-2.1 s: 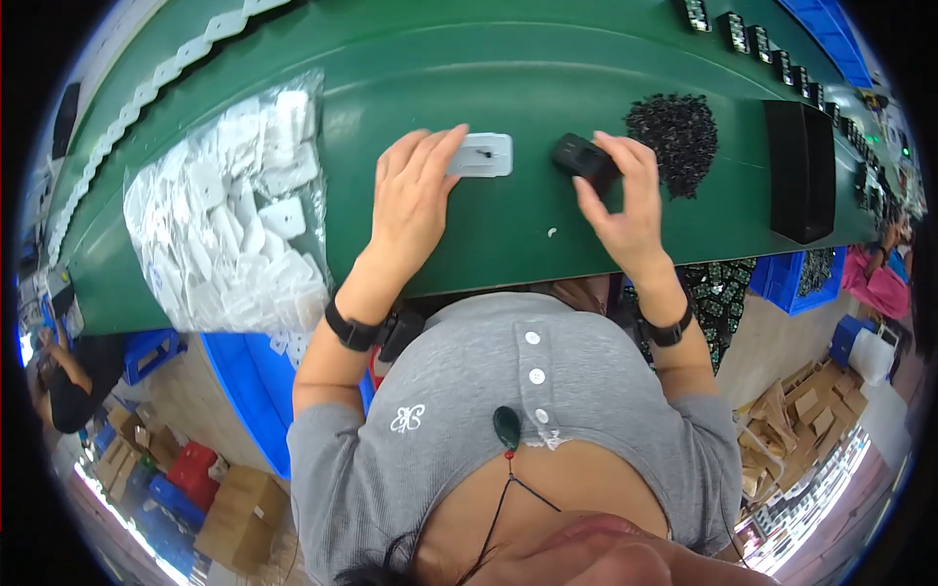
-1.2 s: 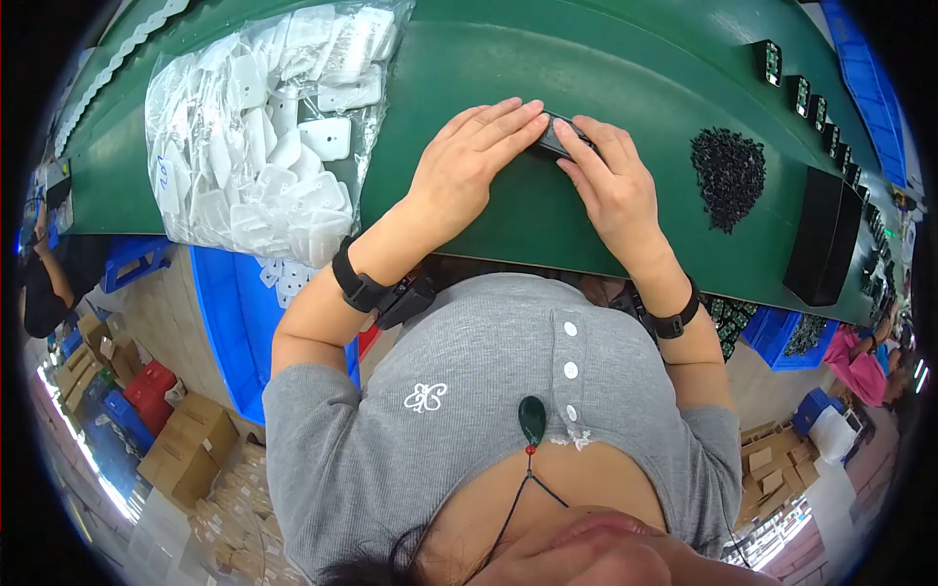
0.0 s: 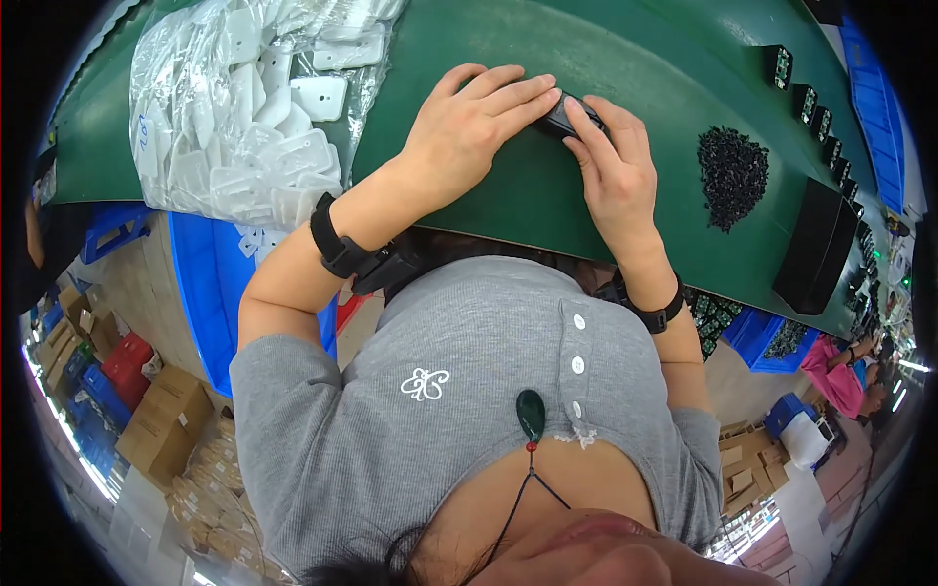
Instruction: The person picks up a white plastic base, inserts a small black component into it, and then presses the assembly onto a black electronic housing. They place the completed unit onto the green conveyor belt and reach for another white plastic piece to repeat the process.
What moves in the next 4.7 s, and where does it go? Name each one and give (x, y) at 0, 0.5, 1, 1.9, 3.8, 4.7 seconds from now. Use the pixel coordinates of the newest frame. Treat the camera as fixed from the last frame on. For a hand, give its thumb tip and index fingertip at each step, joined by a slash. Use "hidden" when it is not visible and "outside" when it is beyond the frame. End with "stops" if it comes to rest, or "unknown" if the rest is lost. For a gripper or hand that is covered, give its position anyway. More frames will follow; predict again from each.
white plastic base: hidden (566, 89) outside outside stops
black electronic housing: (566, 116) (576, 62) (566, 1) outside hidden hidden
white plastic base: (317, 98) (317, 98) (317, 100) (446, 71) (611, 125) (615, 132)
left hand: (502, 115)/(553, 92) (565, 107)/(544, 80) (350, 121)/(308, 93) (407, 75)/(412, 66) (576, 131)/(579, 130) (565, 109)/(569, 101)
right hand: (573, 140)/(570, 104) (576, 97)/(602, 43) outside (767, 133)/(772, 125) (602, 137)/(608, 136) (589, 136)/(609, 148)

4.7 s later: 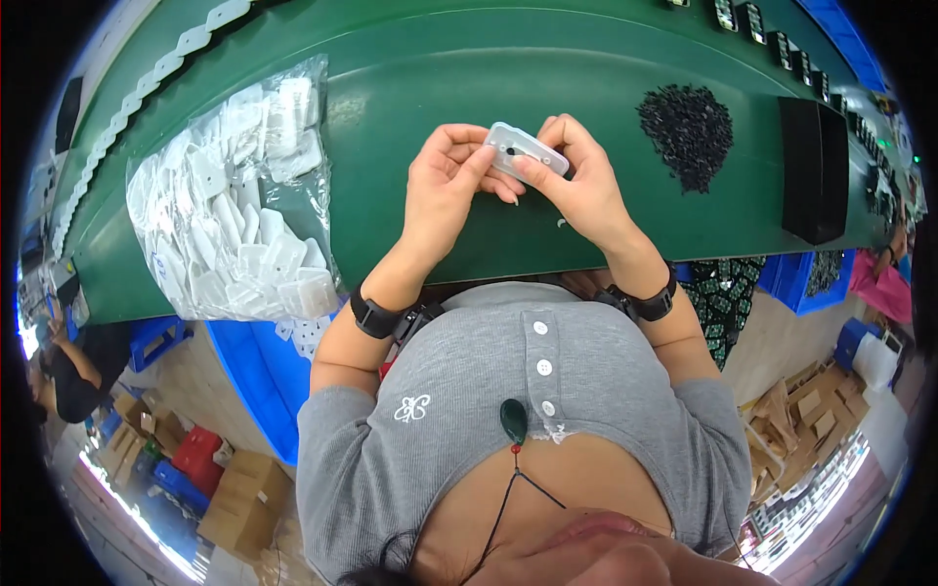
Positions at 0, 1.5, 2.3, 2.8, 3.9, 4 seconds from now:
white plastic base: (525, 152) (505, 134) (445, 120) (400, 112) (214, 31) (211, 30)
small black component: (511, 149) (512, 129) hidden hidden hidden hidden
black electronic housing: hidden (601, 140) (509, 137) (452, 72) hidden hidden
left hand: (486, 143)/(491, 132) (480, 146)/(500, 104) (477, 158)/(491, 112) (456, 125)/(441, 109) (286, 176)/(273, 163) (283, 178)/(274, 164)
right hand: (515, 160)/(541, 162) (611, 163)/(615, 125) (534, 146)/(509, 114) (488, 81)/(486, 40) outside outside

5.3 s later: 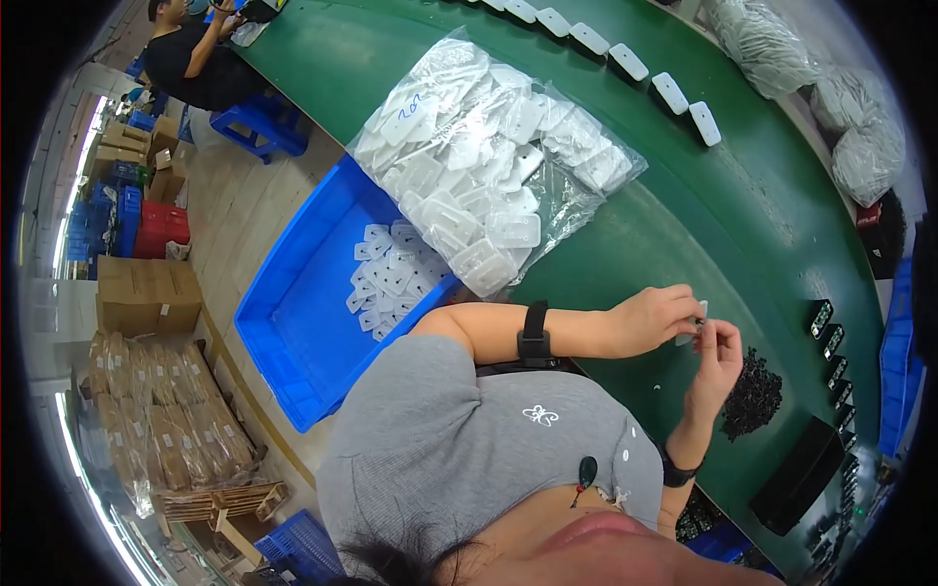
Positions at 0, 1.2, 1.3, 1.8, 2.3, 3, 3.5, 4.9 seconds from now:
white plastic base: (701, 311) (692, 318) (693, 318) (691, 319) (685, 319) (673, 306) (667, 299) hidden
small black component: (699, 322) (681, 316) (684, 317) (683, 320) (678, 310) (670, 299) (668, 291) hidden
black electronic housing: (819, 316) (819, 316) (819, 316) (819, 316) (819, 316) (819, 316) (805, 295) (684, 314)
left hand: (689, 324)/(698, 315) (675, 316)/(677, 315) (675, 313)/(677, 314) (674, 315)/(675, 317) (674, 318)/(672, 320) (663, 278)/(670, 279) (677, 285)/(681, 270) (636, 291)/(677, 298)
right hand: (712, 326)/(708, 326) (686, 326)/(686, 328) (689, 327)/(690, 329) (686, 325)/(689, 333) (677, 328)/(688, 336) (694, 311)/(705, 304) (800, 289)/(814, 285) (673, 337)/(689, 304)

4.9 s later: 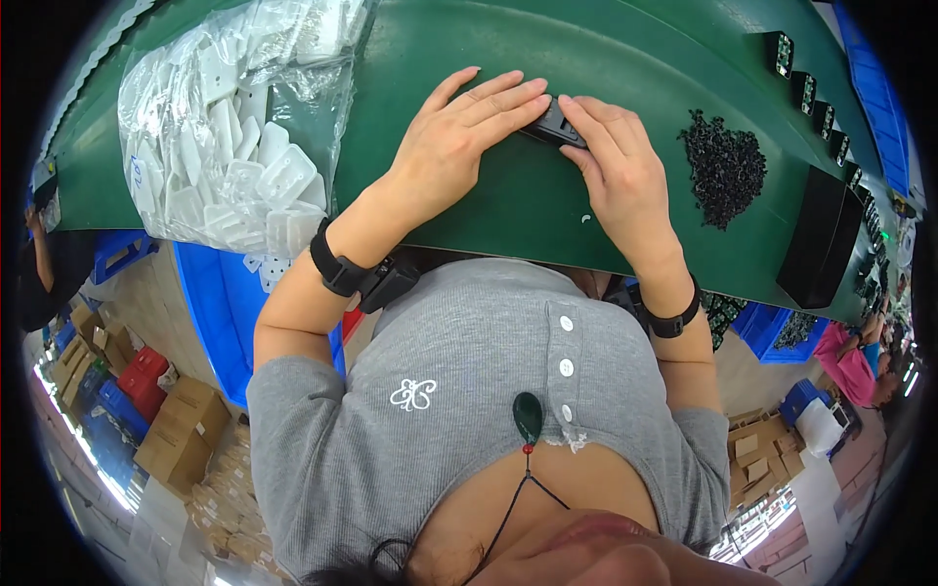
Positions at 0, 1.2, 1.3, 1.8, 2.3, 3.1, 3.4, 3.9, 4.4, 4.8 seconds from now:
black electronic housing: (555, 123) hidden hidden hidden hidden outside outside hidden hidden hidden
white plastic base: hidden hidden hidden hidden (303, 96) (518, 121) (519, 120) (551, 117) (603, 150) (610, 152)
small black component: hidden hidden hidden hidden hidden hidden hidden hidden (658, 132) (623, 141)
left hand: (484, 121)/(545, 98) (296, 101)/(291, 77) (319, 87)/(308, 55) (344, 57)/(323, 35) (279, 96)/(281, 94) (490, 117)/(501, 117) (499, 113)/(504, 107) (521, 108)/(527, 95) (602, 136)/(612, 128) (613, 143)/(622, 131)
right hand: (574, 148)/(565, 98) outside outside outside outside (731, 132)/(736, 125) (689, 100)/(702, 103) (689, 106)/(687, 96) (674, 125)/(671, 111) (634, 129)/(645, 114)

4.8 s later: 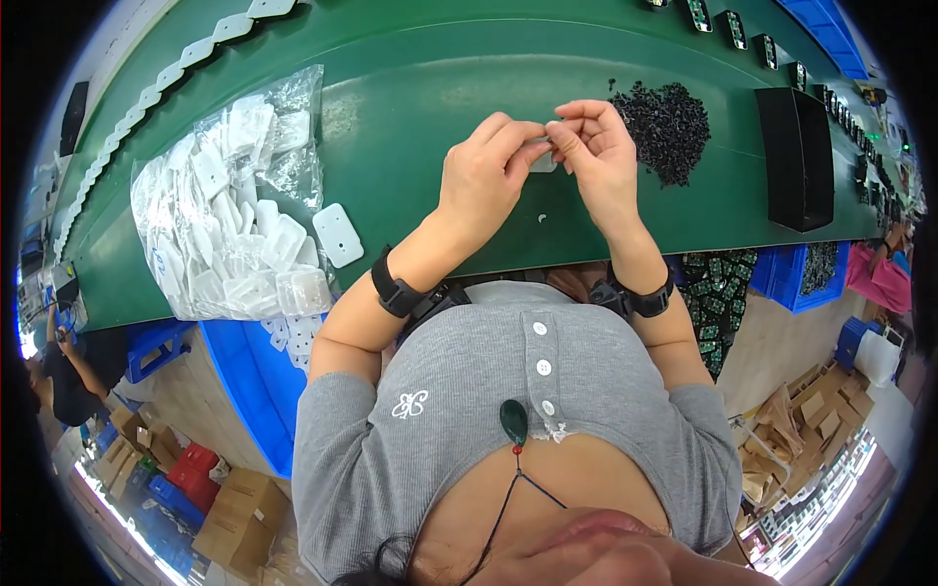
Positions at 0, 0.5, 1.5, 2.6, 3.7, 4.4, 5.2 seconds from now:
white plastic base: (538, 152) (511, 165) (495, 133) (510, 167) (473, 126) (463, 114) (453, 101)
small black component: (547, 139) (526, 141) (497, 151) hidden (477, 123) hidden hidden
black electronic housing: hidden hidden hidden hidden (574, 81) (464, 132) (429, 89)
left hand: (538, 144)/(541, 130) (514, 147)/(516, 136) (490, 158)/(489, 147) (494, 175)/(489, 176) (460, 146)/(455, 105) (429, 157)/(453, 116) (453, 138)/(434, 124)
right hand: (551, 125)/(559, 108) (530, 132)/(541, 118) (512, 154)/(520, 150) (508, 178)/(527, 168) (570, 86)/(580, 58) (487, 141)/(464, 115) (454, 91)/(451, 54)

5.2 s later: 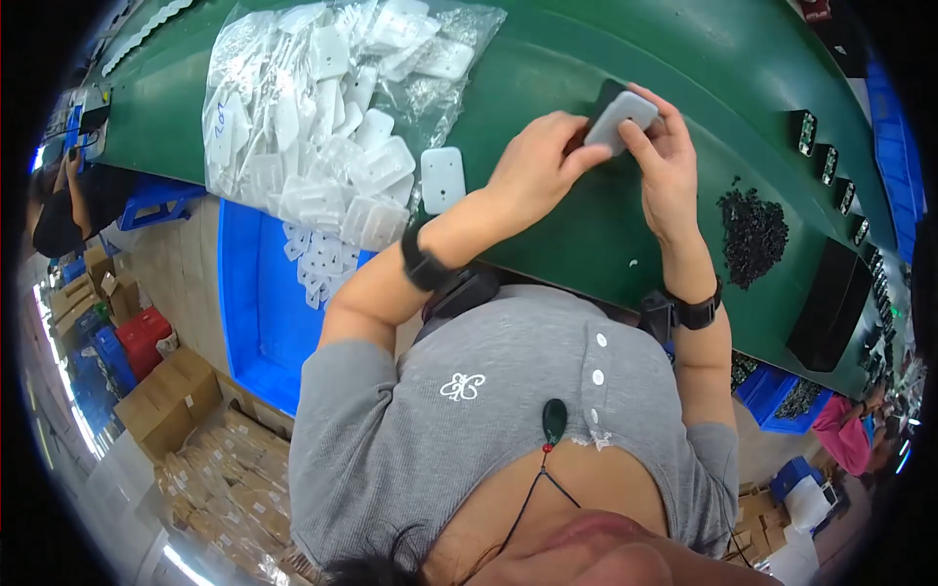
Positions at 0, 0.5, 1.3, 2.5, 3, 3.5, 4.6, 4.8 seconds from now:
white plastic base: (620, 123) outside hidden hidden hidden hidden hidden hidden
white plastic base: (443, 179) (456, 185) (541, 167) (638, 191) (644, 187) (639, 199) (603, 148) (615, 168)
small black component: (694, 191) (694, 191) hidden (645, 195) (634, 190) (625, 174) (608, 142) (620, 167)
black electronic housing: hidden hidden hidden hidden hidden hidden (697, 178) (681, 200)
left hand: (606, 156)/(588, 130) (464, 218)/(452, 161) (525, 161)/(530, 153) (631, 194)/(642, 188) (622, 191)/(628, 176) (621, 197)/(620, 194) (594, 166)/(605, 122) (585, 168)/(617, 146)
right hand: (630, 117)/(637, 81) outside (698, 194)/(708, 179) (650, 205)/(651, 198) (642, 203)/(647, 205) (656, 196)/(671, 204) (698, 164)/(721, 140) (678, 219)/(695, 193)

